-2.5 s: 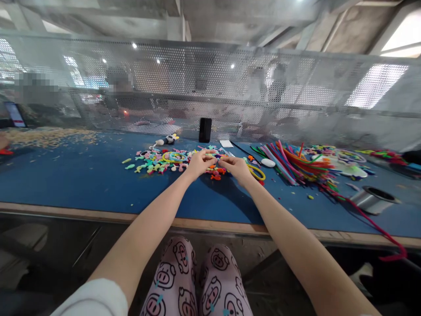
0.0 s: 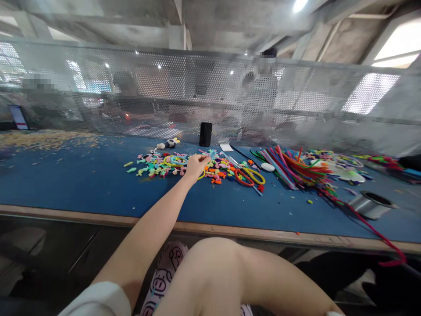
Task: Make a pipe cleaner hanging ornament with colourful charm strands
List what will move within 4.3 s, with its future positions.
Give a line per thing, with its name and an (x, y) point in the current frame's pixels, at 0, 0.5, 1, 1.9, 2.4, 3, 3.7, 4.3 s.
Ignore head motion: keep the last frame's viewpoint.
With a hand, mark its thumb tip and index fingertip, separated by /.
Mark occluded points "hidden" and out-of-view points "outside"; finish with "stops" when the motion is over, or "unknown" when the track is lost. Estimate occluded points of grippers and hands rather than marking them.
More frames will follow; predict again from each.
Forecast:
yellow pipe cleaner: (201, 176) (201, 176) (202, 171) (204, 163) (210, 161) (205, 165) (206, 178) (206, 182)
left hand: (210, 158)/(210, 159) (206, 156)/(208, 157) (204, 154)/(206, 154) (202, 170)/(201, 172) (210, 161)/(212, 162) (193, 150)/(195, 148) (203, 152)/(206, 152) (209, 156)/(211, 157)

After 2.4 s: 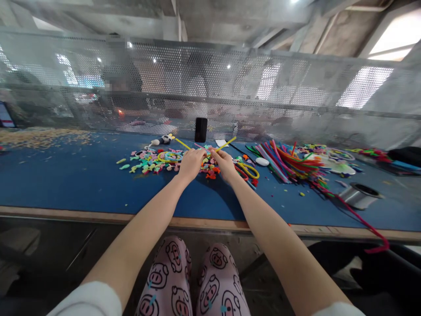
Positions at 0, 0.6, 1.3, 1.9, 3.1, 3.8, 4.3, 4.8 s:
yellow pipe cleaner: (204, 156) (198, 161) (200, 174) (200, 178) (198, 175) stops
left hand: (204, 157)/(206, 158) (187, 146)/(190, 144) (197, 148)/(200, 147) (203, 152)/(205, 153) (207, 154)/(207, 158) stops
right hand: (211, 150)/(207, 151) (204, 156)/(203, 160) (209, 154)/(211, 150) (207, 157)/(209, 156) (205, 156)/(209, 155) (211, 153)/(208, 146) (212, 153)/(207, 150) (209, 152)/(208, 151)

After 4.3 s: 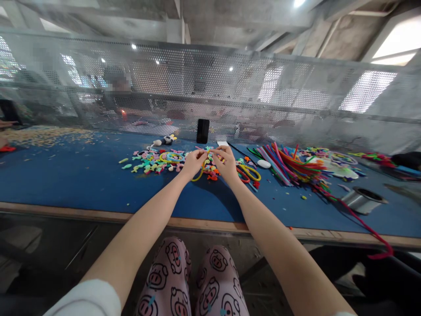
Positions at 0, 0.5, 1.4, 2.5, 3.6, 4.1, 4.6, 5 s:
yellow pipe cleaner: (199, 175) (199, 174) (198, 174) (198, 173) (197, 171) (210, 155) (214, 147) (195, 151)
right hand: (214, 155)/(208, 151) (211, 153)/(209, 152) (210, 155)/(208, 152) (211, 153)/(211, 152) (211, 154)/(211, 156) (221, 148)/(220, 152) (231, 144)/(231, 150) (215, 151)/(216, 152)

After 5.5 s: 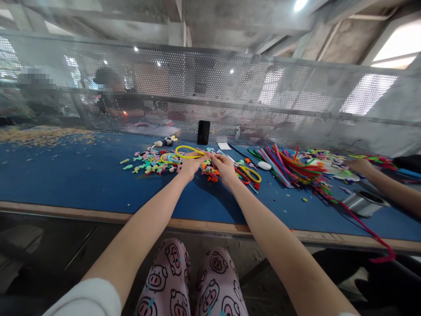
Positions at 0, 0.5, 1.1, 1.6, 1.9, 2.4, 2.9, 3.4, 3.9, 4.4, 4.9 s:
yellow pipe cleaner: (191, 153) (199, 145) (203, 139) (203, 140) (199, 141) (198, 145) (202, 144) (197, 145) stops
left hand: (212, 155)/(209, 155) (215, 159)/(212, 158) (214, 156)/(212, 155) (212, 153)/(211, 154) (211, 150)/(210, 152) (204, 145)/(205, 144) (206, 147)/(209, 148) (212, 153)/(214, 152) (209, 149)/(210, 148) (211, 150)/(213, 152) (207, 145)/(208, 151)

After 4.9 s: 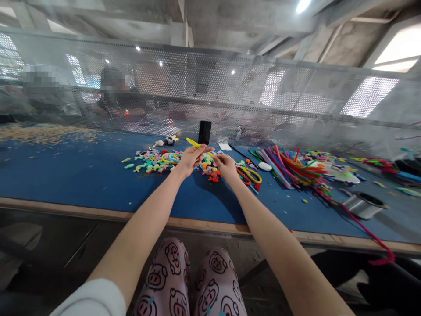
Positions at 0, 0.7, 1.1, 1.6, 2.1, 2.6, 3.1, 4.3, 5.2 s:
yellow pipe cleaner: (197, 146) (196, 145) (198, 145) (200, 146) (202, 146) (205, 147) (210, 142) (196, 148) (201, 149)
left hand: (208, 145)/(209, 151) (212, 150)/(215, 151) (209, 148)/(212, 147) (207, 145)/(208, 141) (203, 145)/(206, 138) (198, 142)/(202, 136) (198, 142)/(200, 142) (211, 157)/(210, 159) (204, 146)/(203, 149)

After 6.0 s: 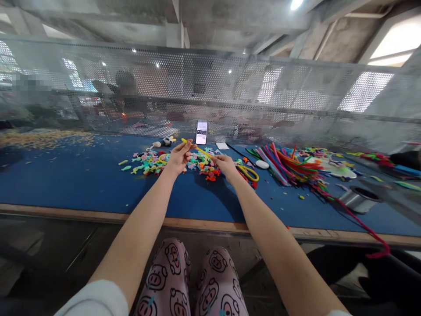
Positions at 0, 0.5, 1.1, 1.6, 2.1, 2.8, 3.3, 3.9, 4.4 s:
left hand: (192, 142)/(193, 141) (187, 139)/(188, 137) (184, 138)/(186, 137) (184, 139)/(184, 138) (193, 145)/(192, 147) (201, 150)/(199, 155) (200, 148)/(198, 150) (192, 145)/(190, 148) (197, 148)/(195, 149)
right hand: (208, 156)/(212, 162) (209, 158)/(211, 163) (209, 159)/(210, 163) (210, 157)/(213, 163) (211, 157)/(212, 163) (208, 160)/(208, 163) (210, 160)/(211, 164) (227, 161)/(229, 162) unknown

